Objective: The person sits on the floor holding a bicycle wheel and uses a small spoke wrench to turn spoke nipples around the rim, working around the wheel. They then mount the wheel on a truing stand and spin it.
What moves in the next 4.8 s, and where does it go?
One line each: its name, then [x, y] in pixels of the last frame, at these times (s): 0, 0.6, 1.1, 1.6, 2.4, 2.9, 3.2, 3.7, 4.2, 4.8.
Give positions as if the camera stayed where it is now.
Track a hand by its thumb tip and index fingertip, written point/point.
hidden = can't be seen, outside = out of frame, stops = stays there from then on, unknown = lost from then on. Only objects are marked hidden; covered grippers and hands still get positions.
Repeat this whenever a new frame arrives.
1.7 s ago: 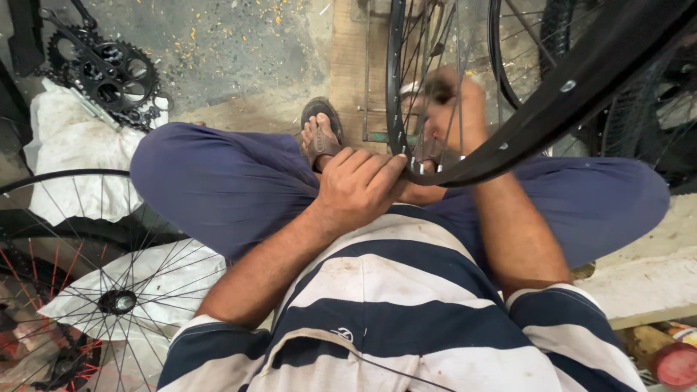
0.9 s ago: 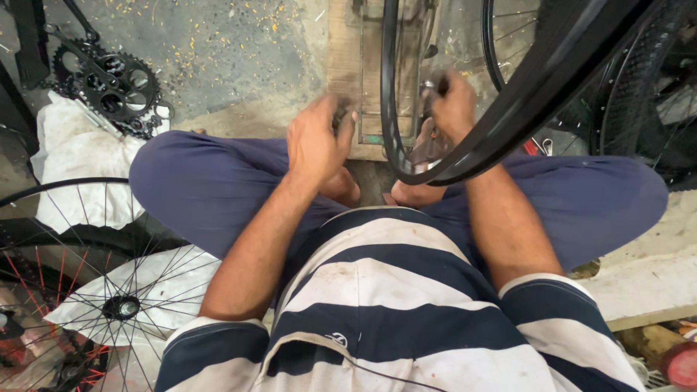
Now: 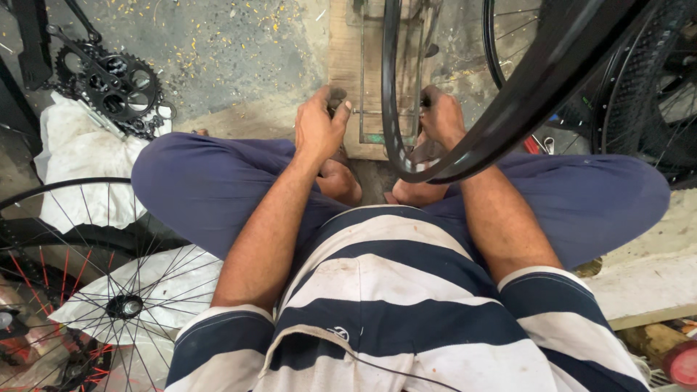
black spoked bicycle wheel without tire: [485, 38] [485, 38] [485, 38] [481, 37] outside outside outside outside outside [479, 31]
left hand: [348, 102]/[342, 92] [348, 102]/[342, 94] [373, 160]/[367, 138] [392, 182]/[397, 161] [358, 77]/[354, 74] [348, 50]/[334, 53] outside outside [304, 64]/[295, 53] [333, 97]/[324, 94]
right hand: [414, 102]/[416, 90] [420, 102]/[418, 89] [412, 104]/[416, 92] [409, 109]/[409, 91] [409, 86]/[404, 85] [421, 53]/[425, 38] outside outside outside [375, 140]/[397, 75]

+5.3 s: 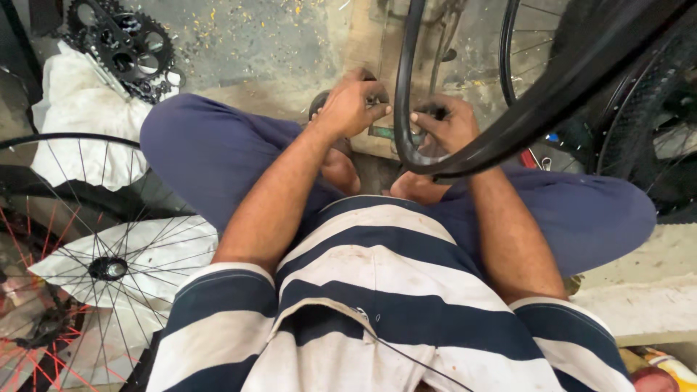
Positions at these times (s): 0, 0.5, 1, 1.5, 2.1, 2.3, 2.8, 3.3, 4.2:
black spoked bicycle wheel without tire: [495, 38] [495, 38] [495, 38] [495, 38] [495, 38] [495, 38] [495, 38] [495, 38] outside
left hand: [387, 111]/[382, 101] [385, 115]/[379, 105] [385, 116]/[380, 104] [384, 118]/[378, 109] [384, 121]/[381, 111] [383, 121]/[380, 109] [383, 118]/[380, 106] [392, 84]/[382, 66] [401, 54]/[394, 3]
right hand: [412, 117]/[415, 107] [412, 121]/[416, 115] [412, 121]/[416, 115] [411, 123]/[416, 116] [410, 125]/[415, 120] [411, 126]/[416, 120] [412, 122]/[417, 117] [390, 138]/[402, 120] [381, 112]/[423, 66]

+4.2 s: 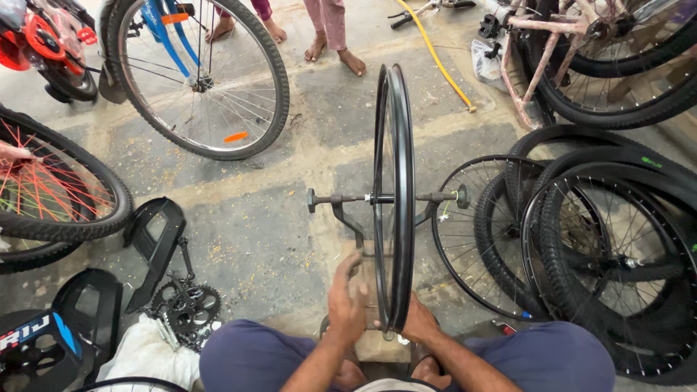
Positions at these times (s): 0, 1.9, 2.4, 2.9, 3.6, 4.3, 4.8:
left hand: [368, 279]/[357, 255] [323, 203]/[316, 208] [328, 205]/[317, 209] [328, 203]/[318, 208] [330, 202]/[319, 207] [376, 176]/[376, 162] [363, 162]/[374, 177]
right hand: [374, 325]/[396, 287] [434, 203]/[447, 203] [439, 195]/[454, 190] [442, 198]/[456, 188] [436, 210]/[453, 189] [461, 213]/[455, 196] [460, 196]/[452, 199]

